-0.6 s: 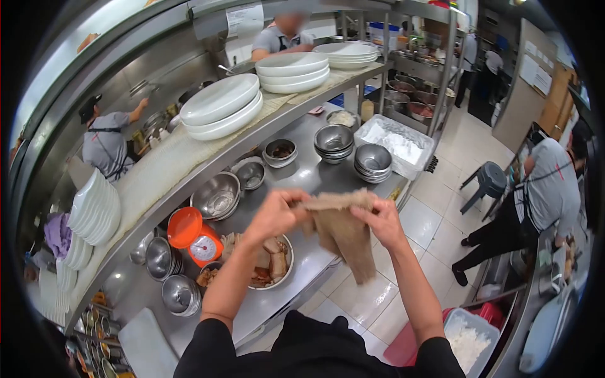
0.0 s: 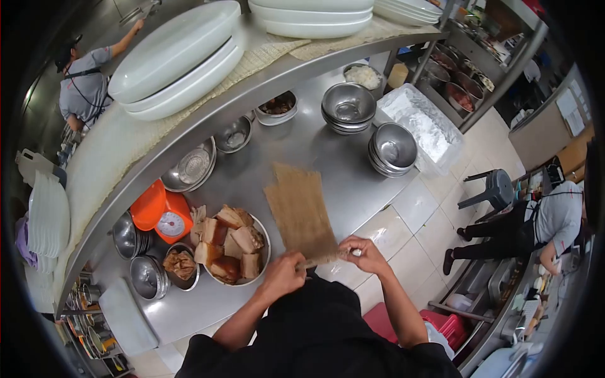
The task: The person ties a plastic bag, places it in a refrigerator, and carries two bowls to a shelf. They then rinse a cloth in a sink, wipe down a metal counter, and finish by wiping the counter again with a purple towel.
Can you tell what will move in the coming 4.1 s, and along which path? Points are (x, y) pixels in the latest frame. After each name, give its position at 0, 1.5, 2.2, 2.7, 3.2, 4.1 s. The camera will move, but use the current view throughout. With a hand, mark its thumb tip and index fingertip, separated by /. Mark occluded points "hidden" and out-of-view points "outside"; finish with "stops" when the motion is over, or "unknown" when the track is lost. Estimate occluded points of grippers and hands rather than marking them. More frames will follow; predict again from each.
brown cloth: (302, 214) (321, 174) (205, 311) (159, 308) (154, 303) (145, 305)
left hand: (301, 269)/(301, 260) (346, 167)/(331, 152) (208, 316)/(191, 307) (150, 302)/(140, 299) (148, 298)/(137, 293) (133, 308)/(116, 300)
right hand: (341, 255)/(339, 249) (400, 253)/(399, 247) (325, 292)/(324, 290) (241, 316)/(243, 315) (188, 329)/(180, 320) (27, 233)/(21, 215)

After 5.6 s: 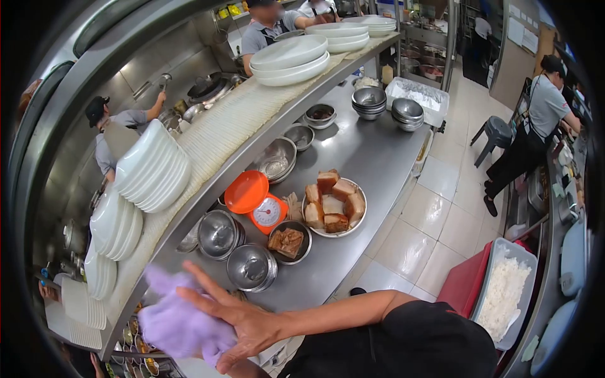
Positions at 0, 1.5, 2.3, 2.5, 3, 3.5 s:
purple towel: (182, 322) (86, 272) hidden hidden hidden hidden
right hand: (223, 366)/(183, 291) (365, 324)/(380, 317) outside outside unknown

